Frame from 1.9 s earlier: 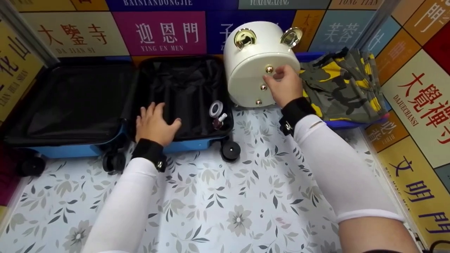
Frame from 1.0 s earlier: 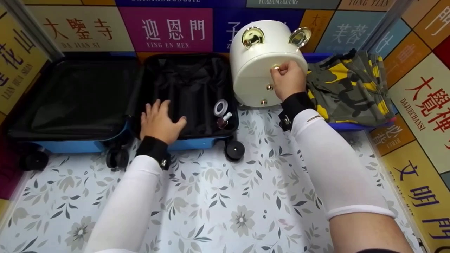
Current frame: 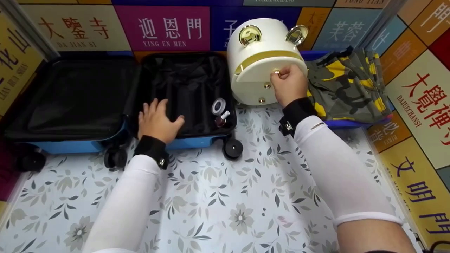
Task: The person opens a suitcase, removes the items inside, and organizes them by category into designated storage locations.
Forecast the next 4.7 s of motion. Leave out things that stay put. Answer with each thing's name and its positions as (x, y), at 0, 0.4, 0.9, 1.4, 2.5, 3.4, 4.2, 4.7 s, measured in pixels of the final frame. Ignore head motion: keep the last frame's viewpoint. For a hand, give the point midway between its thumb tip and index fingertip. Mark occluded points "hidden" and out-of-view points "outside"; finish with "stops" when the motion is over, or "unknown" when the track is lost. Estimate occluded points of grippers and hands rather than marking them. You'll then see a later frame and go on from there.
cream half-round top drawer: (271, 69) (274, 72) (276, 74) (258, 74) stops
small round cosmetic jar: (219, 107) (219, 107) (219, 107) (219, 107) (216, 102) hidden (254, 57) (275, 52)
right hand: (281, 72) (283, 76) (283, 78) (261, 85) (209, 115) (216, 110) (253, 50) (273, 48)

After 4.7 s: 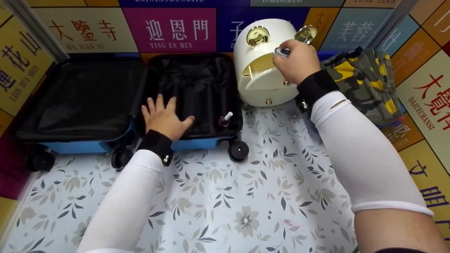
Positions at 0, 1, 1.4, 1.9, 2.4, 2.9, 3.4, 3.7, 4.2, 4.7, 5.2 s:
cream half-round top drawer: (274, 77) (274, 77) (274, 77) (277, 77) (278, 70) (275, 65) stops
cream rectangular middle drawer: (270, 93) (270, 93) (270, 93) (270, 93) (270, 93) (270, 93) (263, 84) (273, 87) (279, 98) stops
right hand: (280, 49) (291, 61) (296, 61) (284, 67) (275, 81) (272, 71) (277, 81) (281, 88) (285, 102) (295, 100) (334, 88)

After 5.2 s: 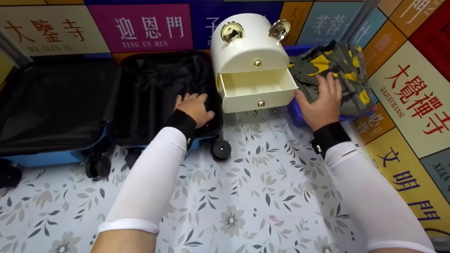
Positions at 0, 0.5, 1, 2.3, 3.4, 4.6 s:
cream rectangular middle drawer: (258, 96) (258, 96) (258, 96) (258, 96) (258, 96) (253, 86)
red nail polish bottle with white cap: (204, 114) (203, 107) (202, 100) (258, 83) (255, 92) hidden
left hand: (214, 101) (214, 112) (206, 91) (190, 94) (185, 98) (183, 100)
right hand: (311, 82) (311, 84) (281, 80) (259, 82) (262, 84) (255, 90)

